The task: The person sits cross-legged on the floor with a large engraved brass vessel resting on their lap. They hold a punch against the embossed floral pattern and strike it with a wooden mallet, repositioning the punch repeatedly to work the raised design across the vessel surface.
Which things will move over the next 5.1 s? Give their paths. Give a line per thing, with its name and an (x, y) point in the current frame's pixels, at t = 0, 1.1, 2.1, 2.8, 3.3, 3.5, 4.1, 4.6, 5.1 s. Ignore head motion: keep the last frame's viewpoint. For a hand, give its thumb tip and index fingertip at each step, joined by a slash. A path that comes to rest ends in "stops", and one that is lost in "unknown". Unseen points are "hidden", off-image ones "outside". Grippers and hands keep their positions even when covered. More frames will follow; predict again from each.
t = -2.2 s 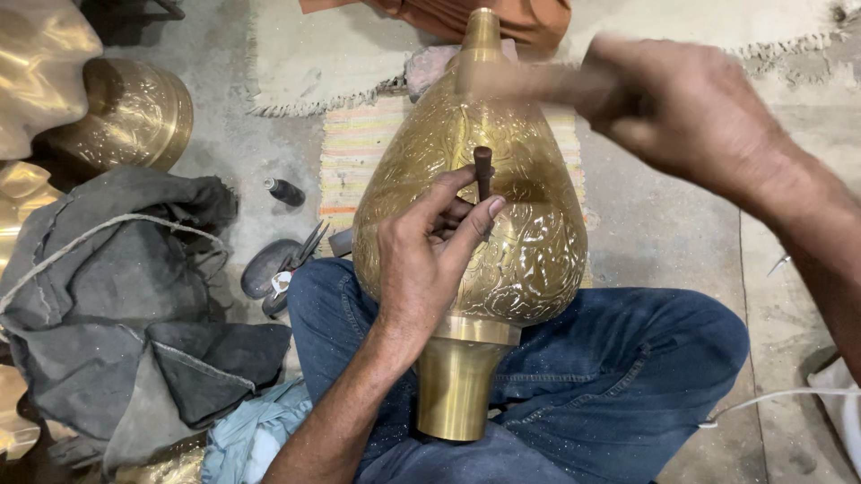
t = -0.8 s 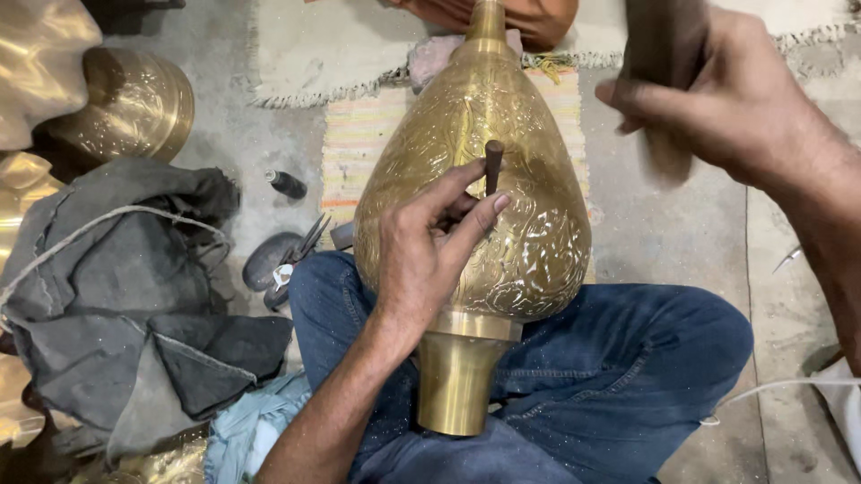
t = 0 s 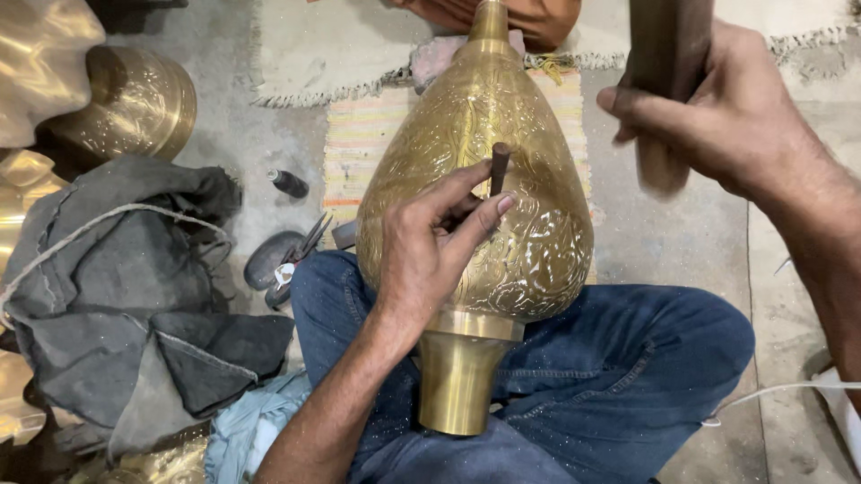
dark metal punch: (498, 172) (538, 198) (534, 192) (544, 189) (546, 189) (549, 190) stops
wooden mallet stick: (669, 65) (593, 219) (629, 191) (683, 173) (736, 160) (726, 176) (751, 175) (685, 191) (647, 208)
left hand: (501, 206)/(487, 169) (526, 230)/(540, 186) (521, 222)/(532, 186) (527, 222)/(539, 186) (529, 223)/(538, 184) (533, 223)/(543, 183) (534, 224)/(543, 186) (530, 229)/(536, 192) (544, 226)/(551, 185)
right hand: (625, 129)/(637, 103) (599, 238)/(605, 205) (630, 212)/(643, 192) (636, 207)/(645, 196) (637, 209)/(653, 204) (657, 199)/(673, 191) (659, 195)/(672, 208) (658, 211)/(673, 203) (646, 224)/(661, 208)

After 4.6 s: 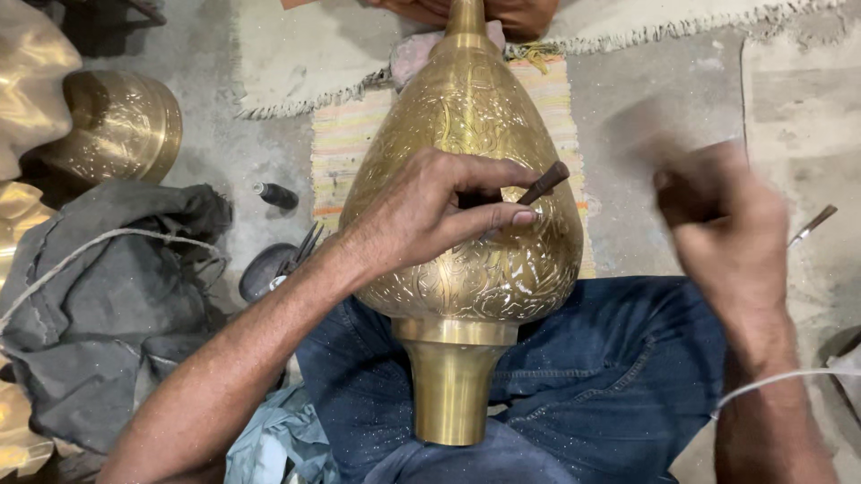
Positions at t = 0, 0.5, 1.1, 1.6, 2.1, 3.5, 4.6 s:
dark metal punch: (540, 187) (540, 187) (541, 190) (405, 144) (467, 172) stops
wooden mallet stick: (679, 175) (642, 195) (706, 147) (613, 177) (608, 143) (579, 68) (577, 37)
left hand: (518, 226)/(523, 187) (530, 223)/(536, 180) (517, 230)/(527, 190) (431, 164)/(430, 124) (482, 205)/(466, 171) stops
right hand: (653, 197)/(668, 188) (641, 211)/(656, 194) (634, 207)/(659, 190) (620, 209)/(636, 187) (629, 159)/(625, 117) (600, 91)/(612, 43) (601, 76)/(629, 47)

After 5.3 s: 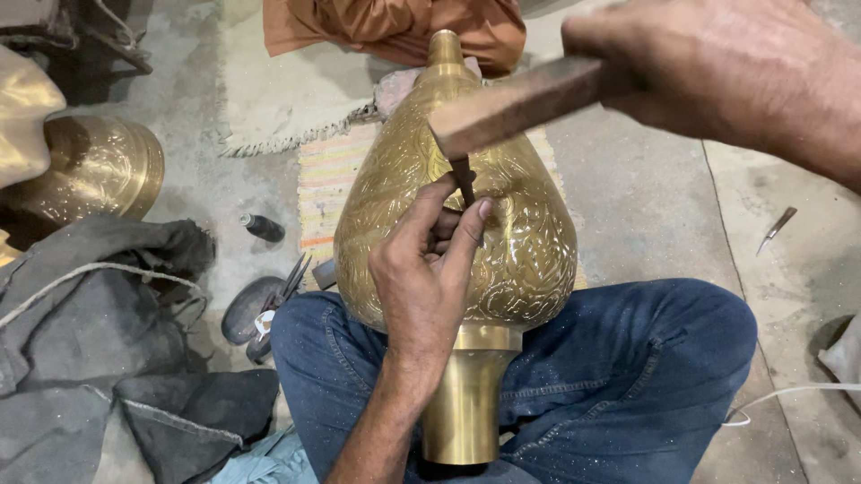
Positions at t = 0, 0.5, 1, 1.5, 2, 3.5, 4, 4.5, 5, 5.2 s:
wooden mallet stick: (565, 87) (644, 25) (557, 33) (551, 57) (564, 112) (575, 54) (600, 35) (594, 42) (557, 103) (563, 62)
left hand: (479, 212)/(461, 183) (479, 212)/(457, 181) (480, 215)/(464, 190) (474, 216)/(457, 180) (481, 216)/(464, 193) stops
right hand: (599, 93)/(605, 62) (590, 43)/(615, 57) (591, 107)/(600, 64) (596, 107)/(598, 58) (605, 116)/(602, 84) (615, 111)/(618, 78) (597, 101)/(604, 71) (602, 106)/(615, 69) (589, 125)/(604, 92) (590, 120)/(610, 91)

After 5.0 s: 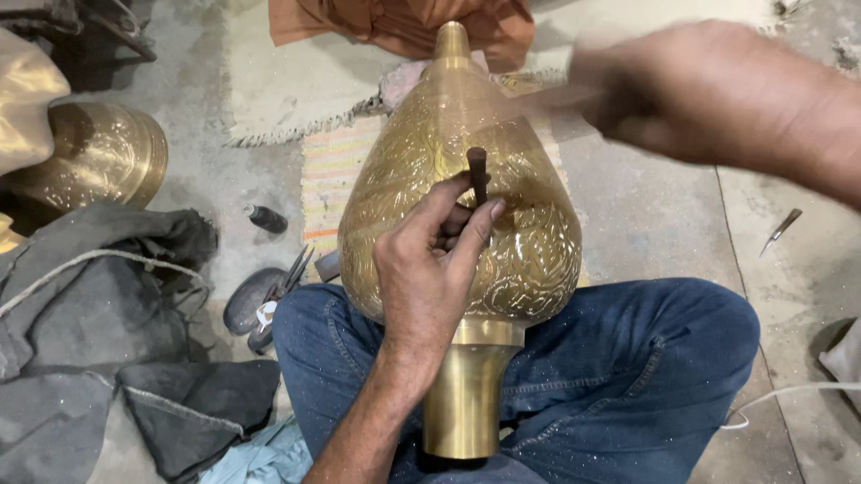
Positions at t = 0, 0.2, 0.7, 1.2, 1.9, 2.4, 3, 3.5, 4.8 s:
dark metal punch: (479, 177) (478, 180) (478, 180) (476, 190) (465, 198) (465, 211) (461, 217) (466, 218) (464, 235)
wooden mallet stick: (565, 98) (573, 56) (568, 107) (567, 113) (594, 111) (576, 110) (593, 76) (592, 61) (598, 168)
left hand: (491, 212)/(478, 191) (491, 214)/(473, 186) (491, 216)/(476, 194) (485, 219)/(471, 189) (479, 223)/(460, 197) (472, 237)/(460, 207) (470, 243)/(454, 215) (477, 243)/(459, 215) (477, 250)/(470, 227)
right hand: (597, 121)/(614, 88) (598, 116)/(619, 86) (603, 132)/(610, 96) (601, 137)/(603, 93) (630, 128)/(637, 88) (603, 125)/(614, 78) (590, 113)/(613, 80) (591, 134)/(598, 104) (611, 169)/(622, 133)

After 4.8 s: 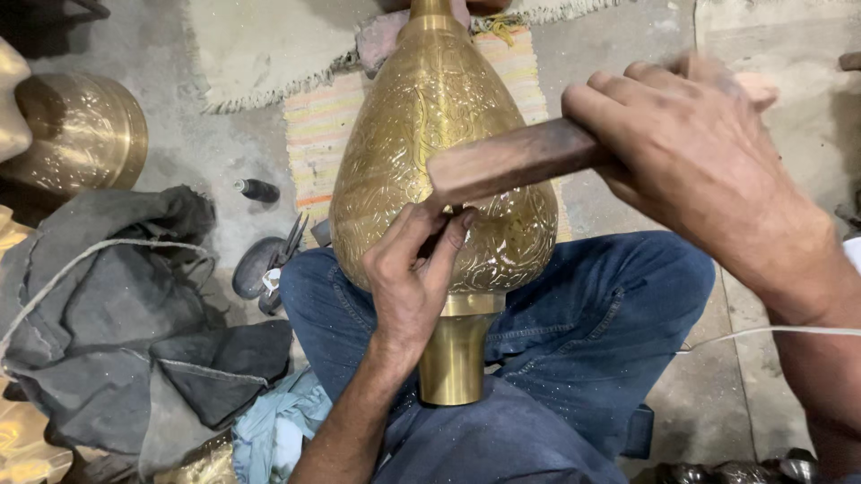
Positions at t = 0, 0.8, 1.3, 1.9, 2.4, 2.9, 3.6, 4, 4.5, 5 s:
dark metal punch: (448, 208) (463, 192) (457, 196) (456, 202) (458, 200) (459, 190) (464, 192) (465, 192) (469, 190) (471, 188)
wooden mallet stick: (572, 145) (558, 183) (604, 101) (574, 147) (573, 148) (568, 140) (570, 136) (663, 116) (627, 126) (594, 148)
left hand: (461, 223)/(454, 200) (465, 224)/(455, 189) (464, 229)/(448, 191) (460, 223)/(452, 192) (463, 224)/(454, 197) (465, 224)/(452, 188) (465, 225)/(455, 190) (471, 225)/(461, 189) stops
right hand: (586, 144)/(595, 112) (573, 196)/(573, 176) (572, 153)/(598, 105) (591, 156)/(604, 125) (598, 158)/(610, 126) (586, 160)/(606, 134) (586, 166)/(603, 133) (580, 144)/(605, 135) (596, 157)/(618, 119) (598, 175)/(613, 149)

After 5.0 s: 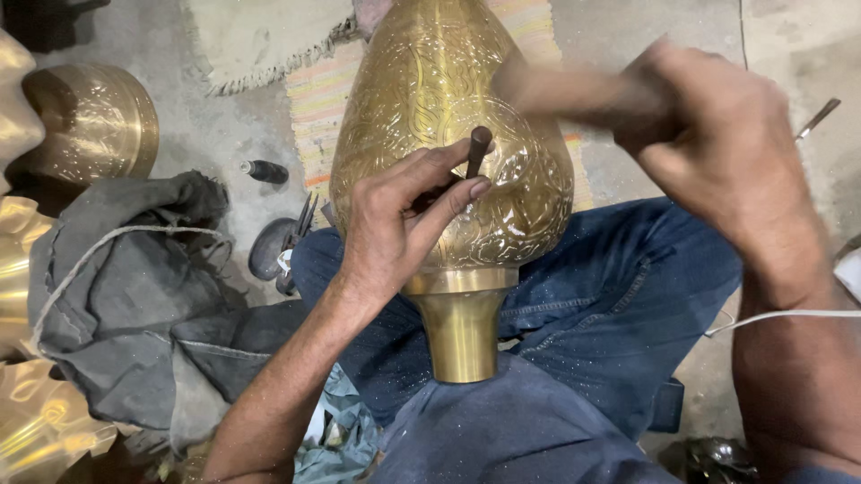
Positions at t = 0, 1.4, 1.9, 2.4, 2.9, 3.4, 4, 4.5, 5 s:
dark metal punch: (476, 155) (482, 157) (472, 146) (477, 139) stops
wooden mallet stick: (612, 101) (623, 115) (590, 137) (622, 80) (610, 97) (609, 100) (610, 113) (720, 55) (665, 42)
left hand: (477, 191)/(470, 152) (479, 193)/(475, 148) (473, 180)/(460, 146) (479, 177)/(472, 137) (478, 182)/(474, 144) (479, 181)/(475, 142) (482, 179)/(478, 136) (477, 181)/(475, 142) (475, 184)/(467, 143)
right hand: (617, 132)/(634, 100) (631, 149)/(643, 124) (612, 171)/(623, 144) (628, 103)/(653, 80) (607, 110)/(643, 91) (611, 125)/(631, 103) (631, 134)/(640, 95) (640, 77)/(661, 89) (610, 108)/(626, 74)

